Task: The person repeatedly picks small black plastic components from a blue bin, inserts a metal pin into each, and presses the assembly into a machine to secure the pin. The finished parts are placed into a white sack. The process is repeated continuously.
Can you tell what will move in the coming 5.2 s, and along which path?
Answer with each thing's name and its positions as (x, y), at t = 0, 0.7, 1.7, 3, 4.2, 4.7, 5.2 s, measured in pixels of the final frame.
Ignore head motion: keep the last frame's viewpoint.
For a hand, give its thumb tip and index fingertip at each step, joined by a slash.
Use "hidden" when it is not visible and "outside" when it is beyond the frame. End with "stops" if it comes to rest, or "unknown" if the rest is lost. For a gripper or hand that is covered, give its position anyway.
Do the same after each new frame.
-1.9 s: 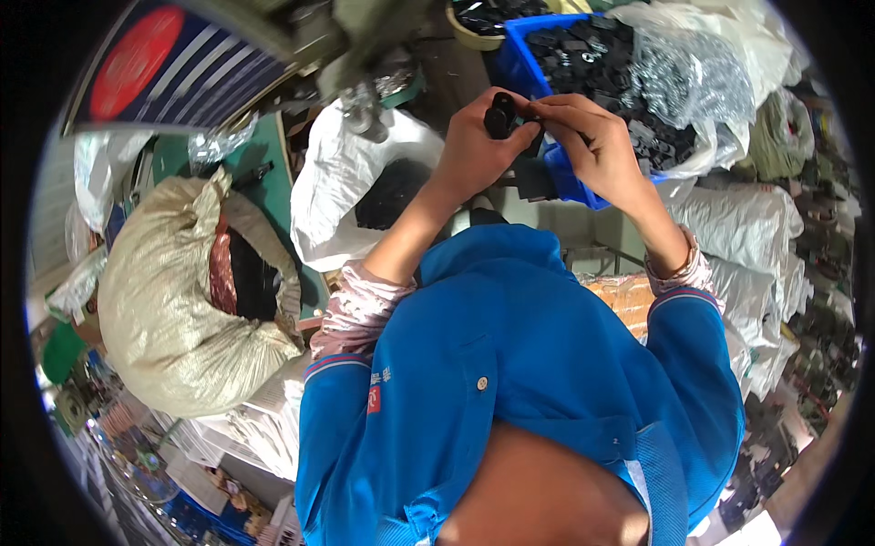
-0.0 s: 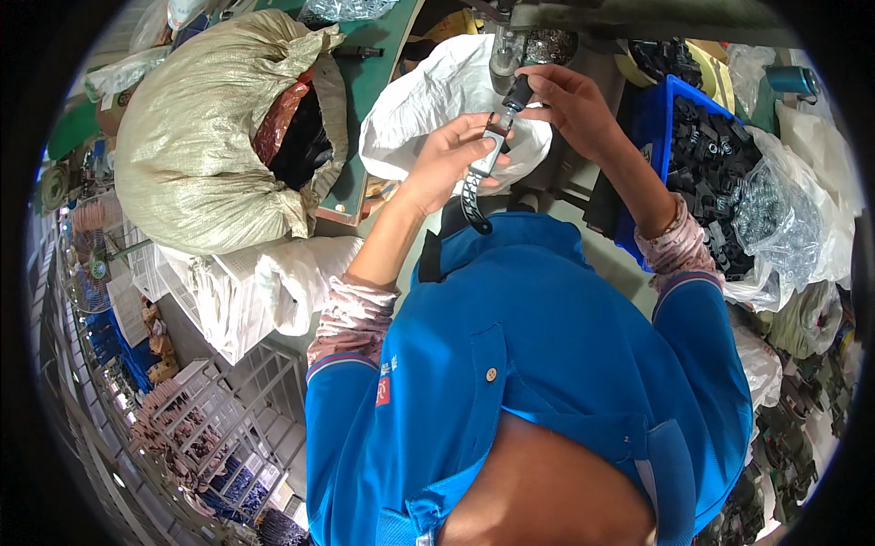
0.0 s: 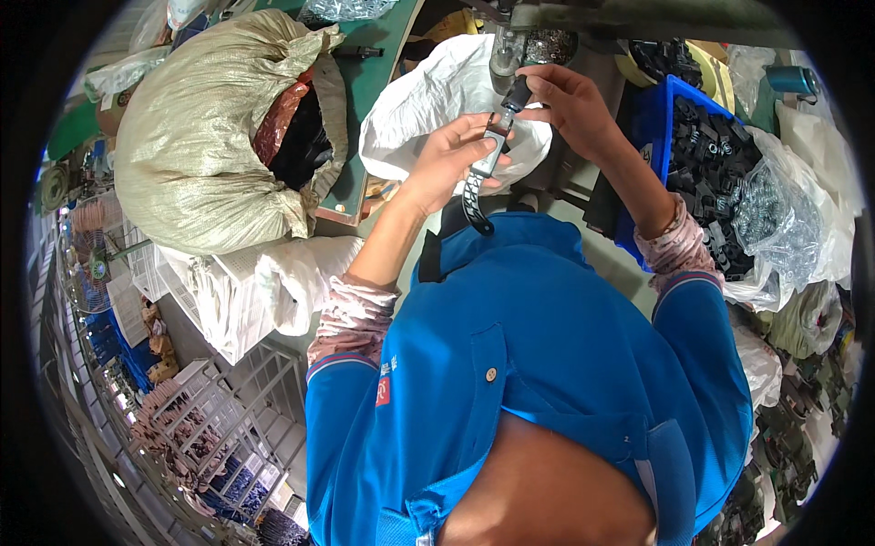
black plastic strap with buckle: (484, 157) (493, 152) (526, 115) (496, 93) (485, 61) stops
left hand: (491, 139)/(502, 122) (509, 130)/(507, 117) (541, 120)/(516, 131) (484, 116)/(496, 89) (473, 83)/(465, 65) (477, 80)/(470, 62) (476, 76)/(468, 62)
right hand: (533, 83)/(520, 77) (523, 110)/(520, 108) (663, 65)/(670, 56) (544, 97)/(538, 80) (530, 66)/(528, 53) stops

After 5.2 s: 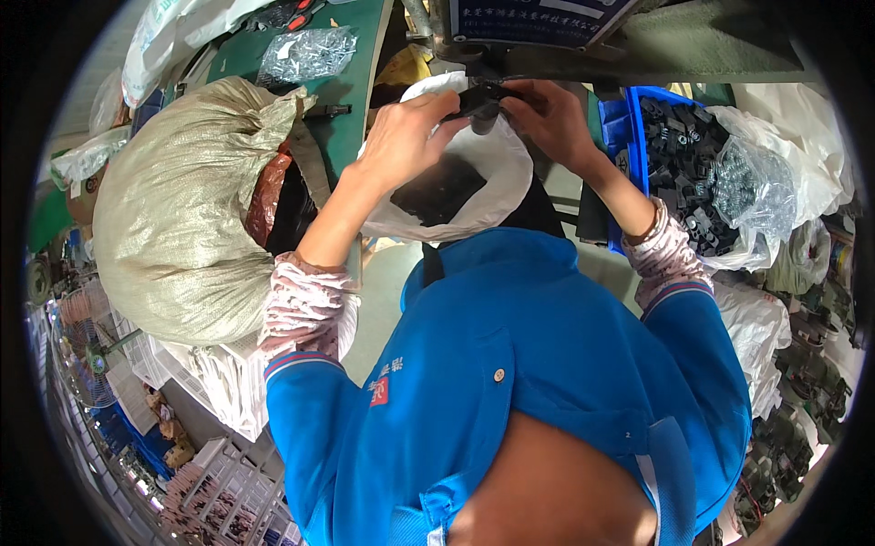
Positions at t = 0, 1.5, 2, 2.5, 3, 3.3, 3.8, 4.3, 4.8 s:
black plastic strap with buckle: (468, 102) (480, 213) (495, 228) (492, 232) (476, 232) (483, 228) (498, 232) (485, 222) (517, 241)
left hand: (460, 124)/(449, 110) (479, 216)/(474, 217) (495, 227)/(493, 238) (478, 225)/(487, 232) (458, 225)/(490, 231) (467, 226)/(490, 241) (493, 228)/(490, 234) (495, 215)/(485, 227) (519, 246)/(511, 253)
right hand: (506, 106)/(503, 88) (482, 152)/(513, 177) (487, 173)/(507, 189) (483, 156)/(530, 186) (472, 156)/(520, 178) (473, 163)/(520, 180) (478, 173)/(517, 186) (479, 183)/(500, 178) (502, 169)/(545, 203)

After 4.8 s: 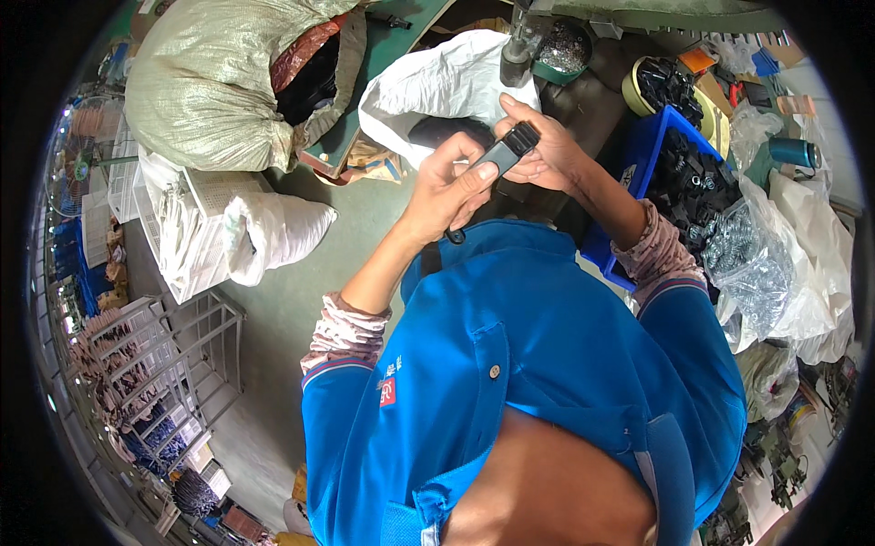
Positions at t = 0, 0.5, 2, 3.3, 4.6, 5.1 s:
black plastic strap with buckle: (491, 164) (461, 158) hidden hidden hidden hidden
small silver wrench: (715, 124) (715, 124) (724, 118) (532, 114) (493, 91) (490, 84)
left hand: (489, 164)/(479, 170) (469, 168)/(449, 168) (449, 132)/(463, 102) (489, 79)/(493, 83) (481, 67)/(483, 68) (482, 73)/(487, 73)
right hand: (507, 99)/(533, 145) (483, 143)/(498, 139) (719, 125)/(720, 127) (498, 118)/(490, 121) (457, 90)/(478, 88) (462, 72)/(457, 73)

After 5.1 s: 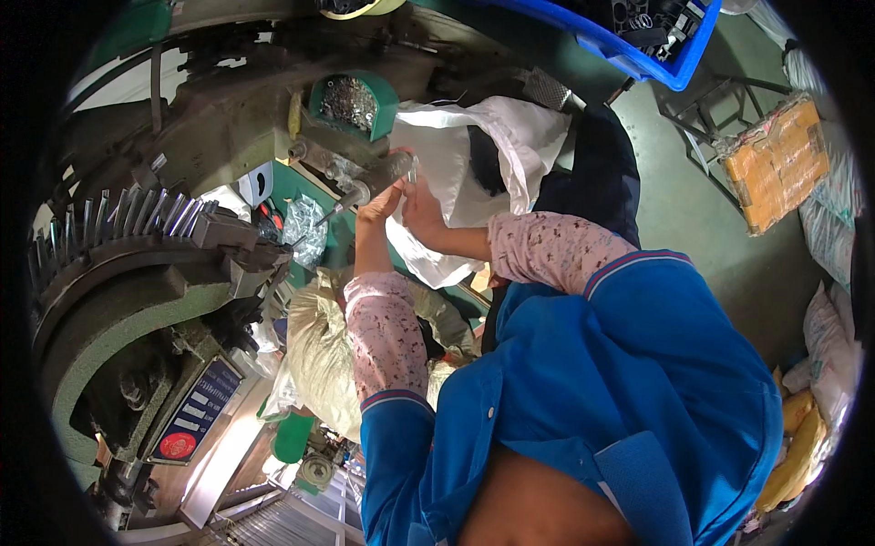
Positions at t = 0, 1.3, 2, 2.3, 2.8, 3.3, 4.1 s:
small silver wrench: (410, 177) (410, 184) (431, 182) (424, 181) (423, 181) (420, 180) (416, 179)
right hand: (405, 185)/(409, 186) (410, 194)/(409, 199) (440, 190)/(450, 207) (427, 189)/(435, 201) (424, 192)/(430, 207) (459, 161)/(475, 168) (418, 188)/(413, 194)

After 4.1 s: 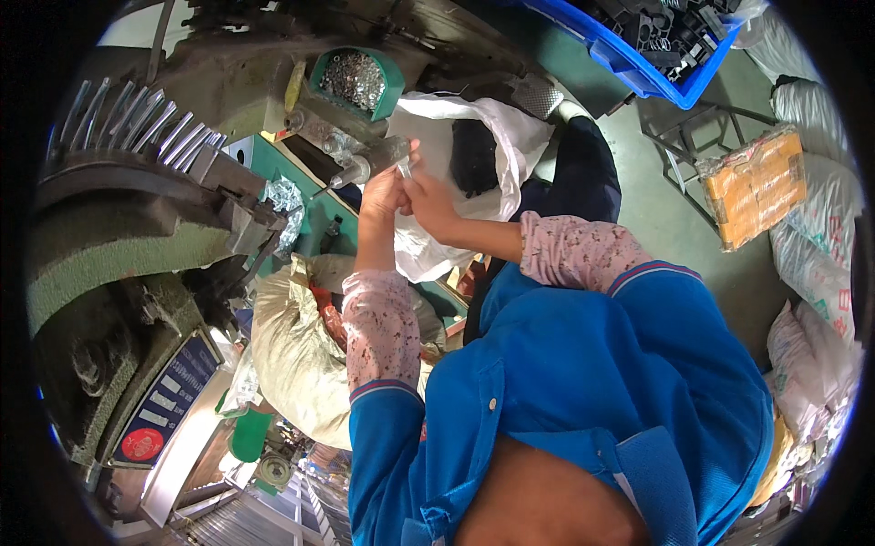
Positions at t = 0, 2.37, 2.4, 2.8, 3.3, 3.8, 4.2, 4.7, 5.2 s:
small silver wrench: (405, 169) (412, 164) (412, 163) (418, 157) (442, 154) outside hidden hidden hidden
left hand: (400, 149)/(405, 143) (404, 148)/(410, 139) (405, 148)/(411, 139) (407, 144)/(410, 137) (414, 163)/(418, 154) (413, 179)/(412, 174) (354, 199)/(332, 200) (356, 191)/(304, 203) (361, 183)/(320, 195)
right hand: (406, 179)/(400, 185) (411, 177)/(410, 181) (410, 177)/(409, 177) (409, 171)/(424, 139) (471, 168)/(480, 167) outside outside outside outside

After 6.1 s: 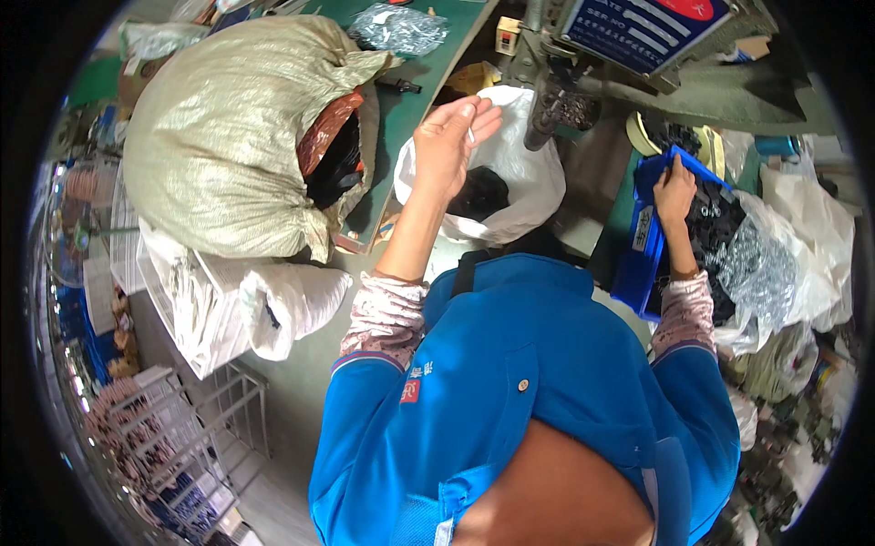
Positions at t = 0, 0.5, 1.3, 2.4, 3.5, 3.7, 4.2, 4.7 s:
small metal pin: (472, 135) (516, 165) (540, 177) (525, 185) (539, 196) (566, 193) hidden hidden
left hand: (467, 106)/(478, 99) (508, 136)/(507, 116) (538, 187)/(536, 181) (521, 186)/(520, 183) (528, 196)/(535, 191) (551, 197)/(558, 190) (563, 202)/(568, 197) (547, 201)/(552, 197)
right hand: (666, 170)/(677, 153) (530, 178)/(524, 168) (547, 176)/(530, 167) (543, 188)/(524, 182) (539, 198)/(539, 192) (570, 199)/(570, 188) (755, 162)/(751, 161) (713, 113)/(707, 113)

